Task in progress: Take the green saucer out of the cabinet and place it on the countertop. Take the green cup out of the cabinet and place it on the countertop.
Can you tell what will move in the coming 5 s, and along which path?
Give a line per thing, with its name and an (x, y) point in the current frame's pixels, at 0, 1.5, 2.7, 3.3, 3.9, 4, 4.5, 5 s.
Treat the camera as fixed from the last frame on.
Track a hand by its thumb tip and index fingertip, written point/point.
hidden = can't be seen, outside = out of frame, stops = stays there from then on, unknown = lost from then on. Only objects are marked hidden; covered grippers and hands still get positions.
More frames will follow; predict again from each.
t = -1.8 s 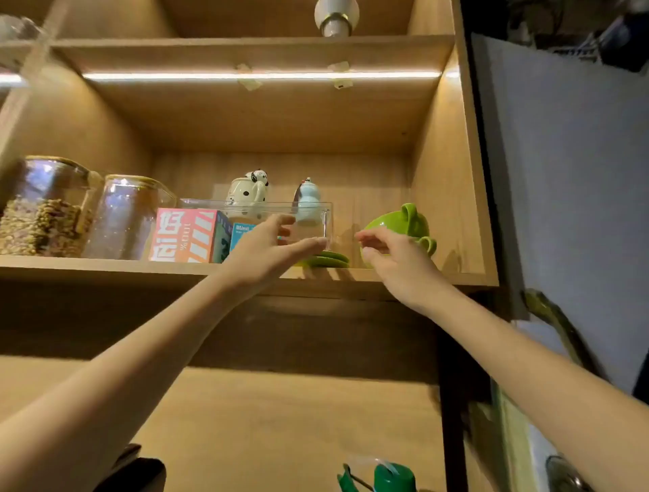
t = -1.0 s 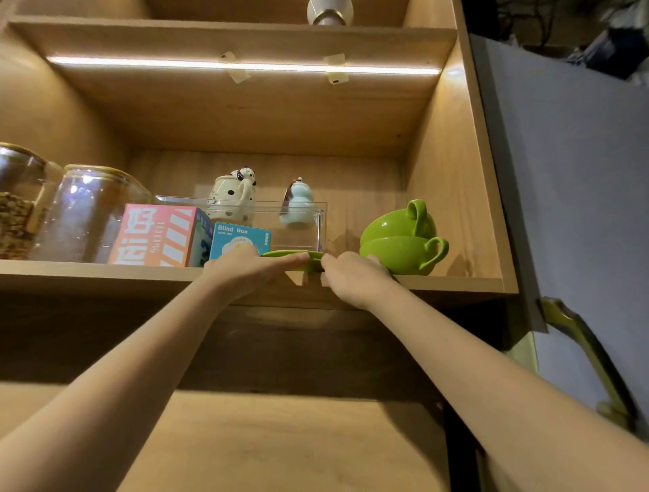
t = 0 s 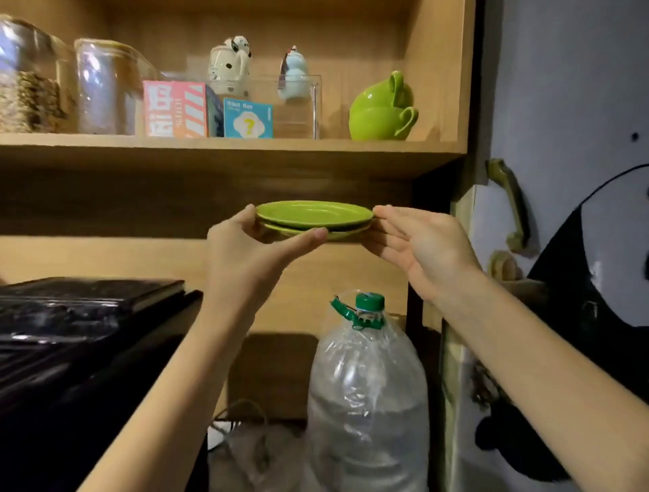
green saucer: (314, 213) outside outside stops
green cup: (380, 96) (380, 96) (380, 96) (380, 96) (380, 96) (384, 94) (402, 60) (415, 229)
green cup: (379, 124) (379, 124) (379, 124) (379, 124) (379, 124) (389, 124) (404, 105) (424, 272)
left hand: (333, 234)/(292, 196) outside (388, 367)/(388, 345) (394, 132)/(379, 112) (398, 111)/(382, 118) (400, 113)/(383, 120) (429, 75)/(387, 98) (456, 267)/(398, 237)
right hand: (381, 212)/(370, 209) outside (383, 353)/(370, 343) (429, 112)/(420, 109) (414, 91)/(405, 109) (412, 94)/(401, 111) (447, 64)/(424, 89) (475, 232)/(450, 243)

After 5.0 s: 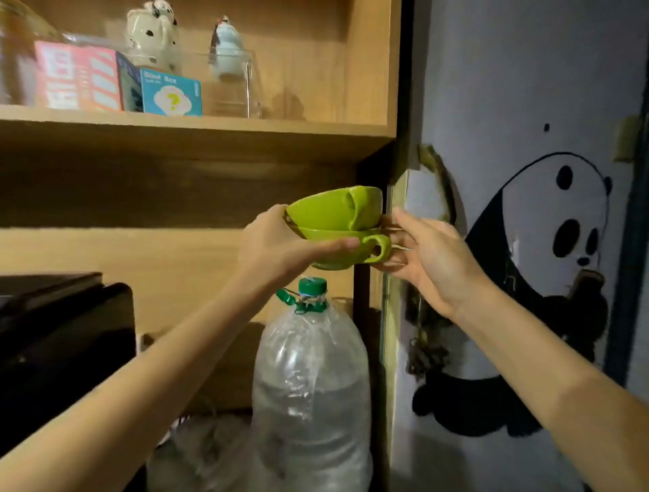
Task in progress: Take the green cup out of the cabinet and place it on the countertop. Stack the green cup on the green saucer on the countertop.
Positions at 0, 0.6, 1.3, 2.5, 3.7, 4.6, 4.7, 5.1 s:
green cup: (335, 210) outside outside outside outside outside outside outside
green cup: (340, 252) outside outside outside stops
left hand: (366, 245)/(321, 218) outside outside outside outside outside outside outside
right hand: (391, 212)/(368, 223) outside outside outside outside outside outside outside

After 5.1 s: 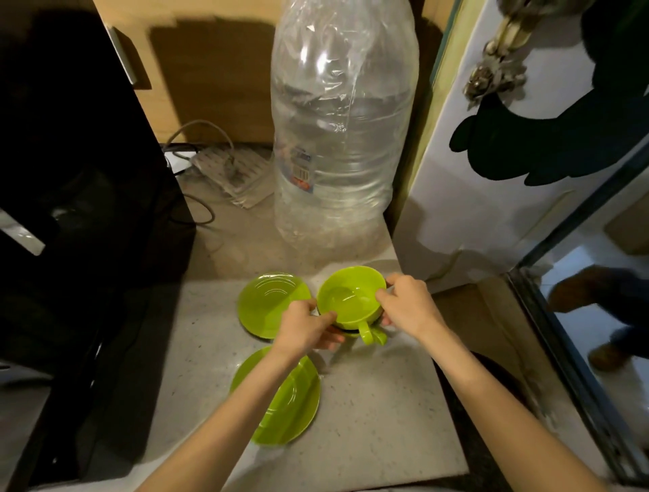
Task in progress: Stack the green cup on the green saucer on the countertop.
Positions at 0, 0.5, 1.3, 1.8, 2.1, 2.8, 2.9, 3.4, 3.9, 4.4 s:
green saucer: (281, 398) (281, 398) (281, 398) (281, 398) (281, 398) (281, 398) (281, 398) (281, 398) (281, 398) (281, 422)
green cup: (353, 295) (281, 277) (273, 292) stops
green cup: (357, 332) (357, 332) (357, 332) (357, 332) (352, 305) (299, 328) (281, 349) (270, 394) (274, 384) (275, 385)
left hand: (335, 314)/(337, 315) (260, 297)/(243, 277) (253, 309)/(236, 288) (286, 300)/(293, 304) (335, 325)/(310, 314) (278, 355)/(260, 323) (259, 380)/(242, 346) (251, 433)/(236, 401) (214, 406)/(221, 398) (248, 421)/(243, 414)
right hand: (380, 291)/(379, 296) (306, 282)/(305, 277) (293, 305)/(295, 298) (362, 275)/(354, 269) (377, 306)/(372, 291) (338, 325)/(331, 301) (318, 343)/(311, 319) (304, 386)/(297, 357) (320, 352)/(315, 350) (313, 382)/(311, 376)

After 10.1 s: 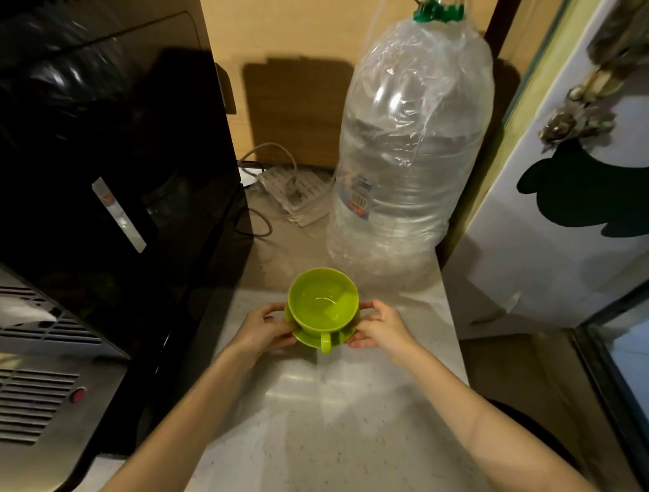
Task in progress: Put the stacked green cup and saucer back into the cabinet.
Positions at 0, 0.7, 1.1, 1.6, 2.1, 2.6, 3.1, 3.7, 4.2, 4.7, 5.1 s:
green saucer: (322, 335) (379, 65) hidden hidden hidden hidden hidden hidden hidden hidden hidden
green cup: (323, 300) (376, 4) hidden hidden hidden hidden hidden hidden hidden hidden hidden
left hand: (297, 326)/(294, 310) (308, 69)/(328, 68) unknown
right hand: (353, 329)/(353, 312) (439, 70)/(427, 64) unknown

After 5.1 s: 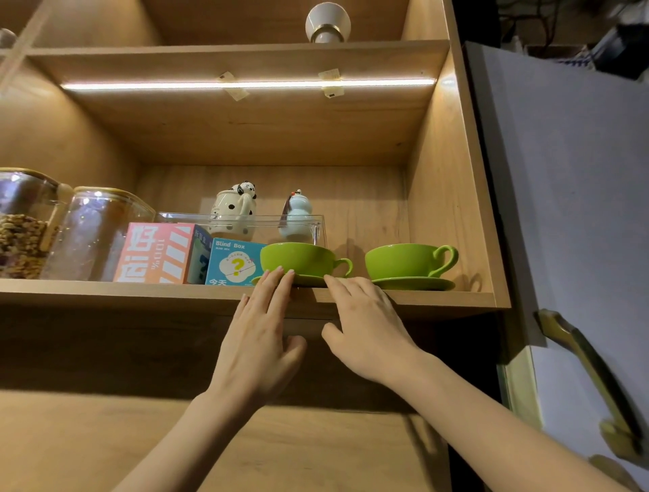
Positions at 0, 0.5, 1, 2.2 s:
green saucer: (410, 283) (427, 284) (420, 284) (420, 286)
left hand: (302, 332)/(294, 261) (392, 301)/(381, 250) (394, 317)/(380, 265) (363, 347)/(384, 273)
right hand: (321, 314)/(320, 263) (395, 304)/(383, 258) (421, 295)/(400, 264) (437, 307)/(427, 263)

